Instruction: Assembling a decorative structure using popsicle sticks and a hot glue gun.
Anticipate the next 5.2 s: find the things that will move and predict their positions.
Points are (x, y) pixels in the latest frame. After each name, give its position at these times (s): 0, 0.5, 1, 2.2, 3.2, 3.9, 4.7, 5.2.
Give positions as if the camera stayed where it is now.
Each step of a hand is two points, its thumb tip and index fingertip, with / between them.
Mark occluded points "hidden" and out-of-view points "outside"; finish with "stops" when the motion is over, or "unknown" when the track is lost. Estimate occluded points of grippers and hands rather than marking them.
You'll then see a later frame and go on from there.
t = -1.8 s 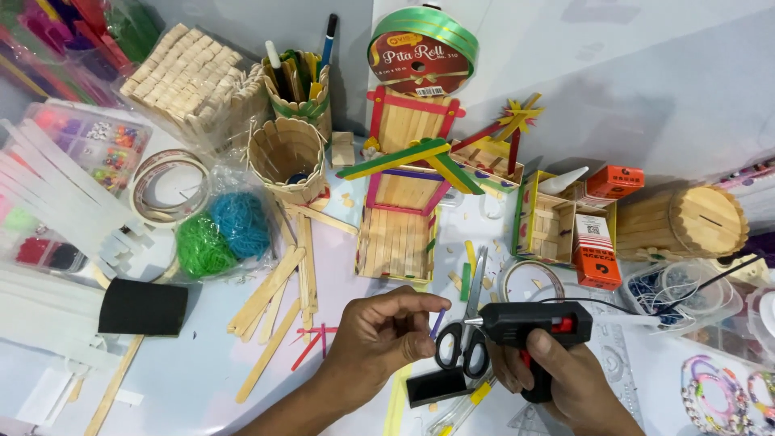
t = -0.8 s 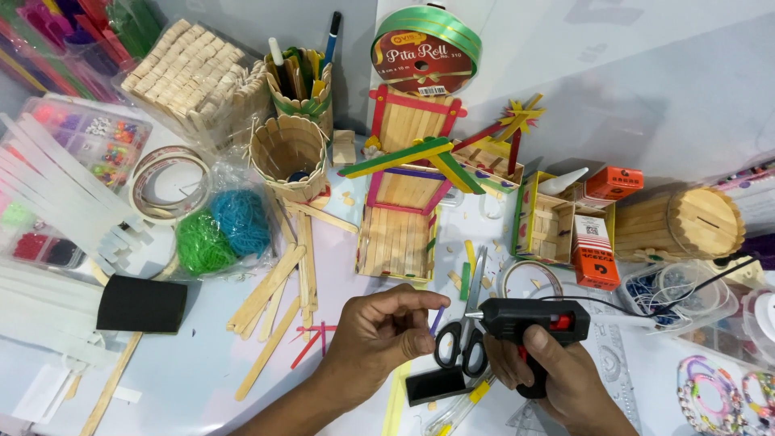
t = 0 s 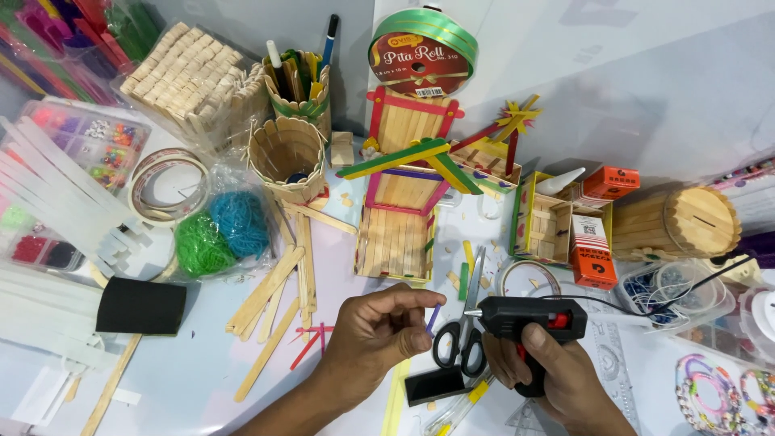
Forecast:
black hot glue gun: (532, 319) (532, 319) (534, 309) (486, 297) (480, 299) (480, 303) (528, 298) (511, 300)
short purple stick piece: (434, 319) (433, 317) (423, 302) hidden hidden hidden hidden hidden
left hand: (436, 337)/(441, 301) (436, 339)/(440, 301) (427, 320)/(433, 288) (479, 363)/(482, 376) (477, 359)/(479, 371) (479, 368)/(486, 383) (467, 352)/(477, 356) (511, 327)/(524, 328)
right hand: (528, 326)/(520, 376) (527, 325)/(521, 378) (555, 313)/(499, 305) (531, 314)/(505, 266) (516, 308)/(492, 277) (509, 306)/(491, 273) (501, 313)/(531, 263) (495, 325)/(494, 294)

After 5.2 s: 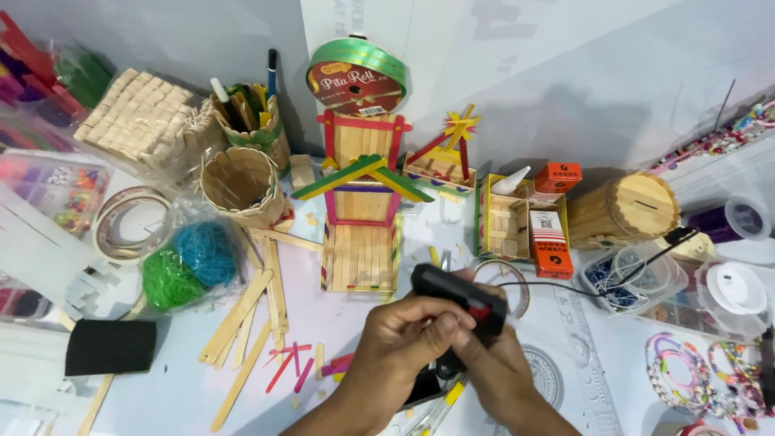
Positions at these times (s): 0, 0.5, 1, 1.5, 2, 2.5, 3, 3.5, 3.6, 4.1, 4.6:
black hot glue gun: (460, 297) (423, 285) (434, 280) (433, 285) (429, 287) (431, 291) (432, 288) (482, 308) (489, 307) (487, 297) (500, 294)
left hand: (456, 321)/(470, 321) (434, 303)/(446, 302) (432, 300)/(444, 294) (432, 301)/(442, 296) (430, 302)/(439, 298) (432, 309)/(440, 305) (432, 302)/(442, 299) (475, 327)/(484, 324) (451, 340)/(461, 332) (366, 295)/(371, 273) (400, 324)/(397, 283)
right hand: (450, 322)/(450, 293) (474, 327)/(471, 307) (481, 311)/(478, 310) (484, 318)/(470, 323) (476, 322)/(470, 335) (481, 320)/(478, 330) (473, 359)/(477, 305) (469, 344)/(468, 325) (476, 345)/(470, 322) (481, 326)/(469, 304) (501, 313)/(481, 278)

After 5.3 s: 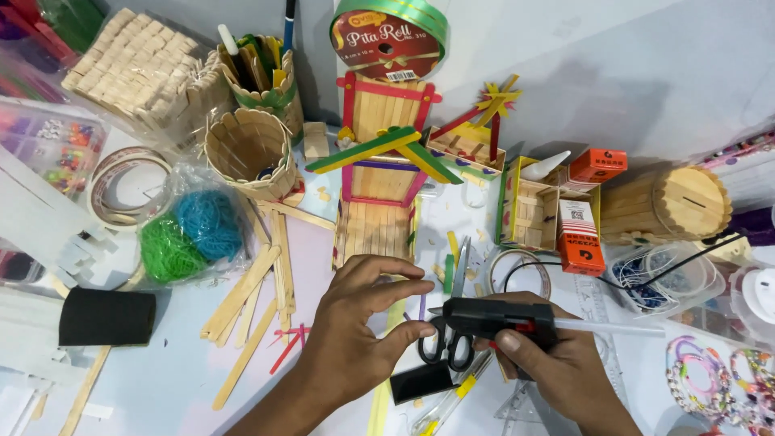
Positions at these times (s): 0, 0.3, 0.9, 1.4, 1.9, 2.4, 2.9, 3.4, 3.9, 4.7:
black hot glue gun: (499, 321) (493, 315) (488, 320) (489, 318) (492, 316) (489, 318) (486, 323) (490, 313) (488, 318) (483, 327)
right hand: (501, 331)/(486, 301) (497, 325)/(481, 299) (492, 332)/(479, 301) (490, 331)/(480, 301) (494, 328)/(480, 297) (491, 326)/(479, 302) (487, 331)/(471, 318) (490, 327)/(479, 298) (487, 330)/(479, 304) (484, 336)/(471, 316)

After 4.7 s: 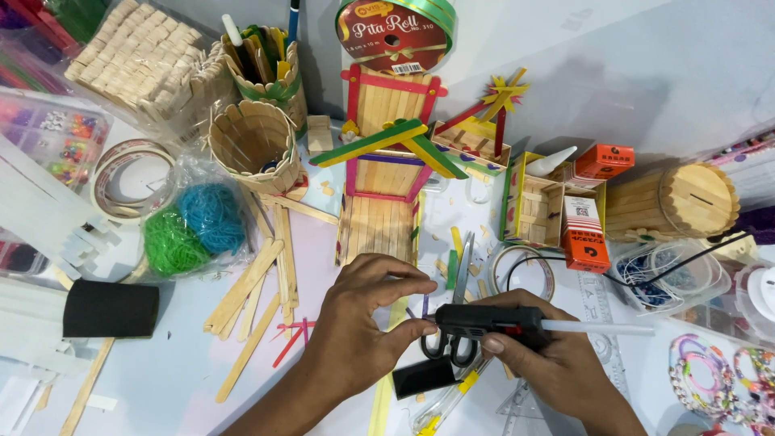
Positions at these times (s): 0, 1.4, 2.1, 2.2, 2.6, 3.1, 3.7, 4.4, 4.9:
black hot glue gun: (489, 323) (604, 293) (553, 279) (549, 281) (541, 302) stops
short purple stick piece: (425, 306) (414, 297) (393, 282) (392, 282) (417, 305) (430, 320) (427, 316) (389, 290) (389, 292)
left hand: (440, 326)/(437, 287) (429, 317)/(424, 281) (404, 302)/(401, 262) (403, 303)/(400, 260) (432, 326)/(429, 286) (441, 338)/(442, 298) (432, 339)/(430, 300) (396, 309)/(387, 273) (396, 311)/(389, 274)
right hand: (488, 333)/(475, 312) (579, 316)/(580, 262) (537, 313)/(557, 256) (531, 317)/(554, 258) (511, 314)/(512, 294) (434, 326)/(429, 333) (432, 325)/(425, 329) (413, 316)/(418, 319) (416, 317)/(417, 316)

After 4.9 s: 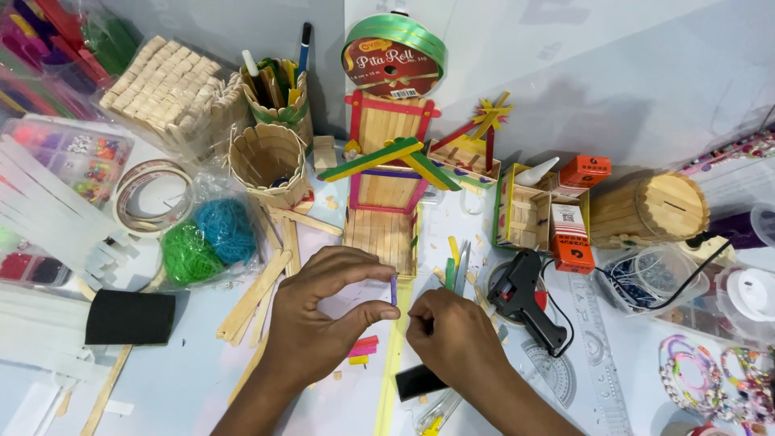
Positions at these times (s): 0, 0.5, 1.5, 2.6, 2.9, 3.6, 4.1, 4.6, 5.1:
short purple stick piece: (394, 291) (392, 288) (395, 295) (415, 312) (414, 312) (414, 297) (412, 302) (411, 297) (406, 297)
left hand: (400, 308)/(393, 275) (400, 307)/(391, 271) (403, 312)/(393, 280) (421, 330)/(417, 292) (423, 331)/(418, 292) (420, 312)/(409, 285) (418, 309)/(410, 288) (408, 301)/(397, 268) (397, 298)/(379, 267)
right hand: (418, 322)/(419, 321) (420, 324)/(407, 313) (420, 326)/(419, 326) (427, 307)/(427, 299) (429, 304)/(428, 297) (416, 313)/(419, 315) (414, 315)/(415, 317) (413, 306)/(420, 303) (411, 315)/(419, 298)

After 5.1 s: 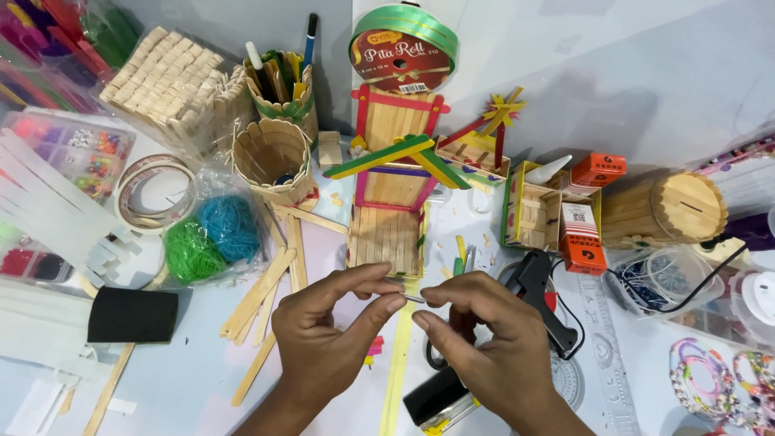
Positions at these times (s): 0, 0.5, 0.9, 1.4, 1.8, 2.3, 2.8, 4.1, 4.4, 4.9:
short purple stick piece: (413, 298) (428, 313) (436, 332) (439, 340) (445, 354) (439, 348) (436, 352) (442, 353) (437, 343) (437, 355)
short purple stick piece: (414, 299) (429, 311) (437, 331) (441, 339) (446, 353) (441, 347) (438, 352) (443, 353) (438, 342) (438, 355)
left hand: (403, 299)/(386, 267) (419, 316)/(412, 291) (430, 327)/(430, 321) (432, 338)/(432, 328) (427, 350)/(435, 346) (423, 333)/(431, 335) (421, 332)/(433, 340) (430, 339)/(436, 341) (415, 327)/(425, 327) (419, 332)/(430, 342)
right hand: (418, 316)/(426, 299) (444, 324)/(447, 312) (448, 336)/(453, 330) (450, 345)/(450, 342) (450, 352)/(457, 354) (442, 352)/(449, 341) (441, 350)/(442, 351) (448, 354)/(451, 348) (432, 353)/(448, 329) (439, 352)/(442, 350)

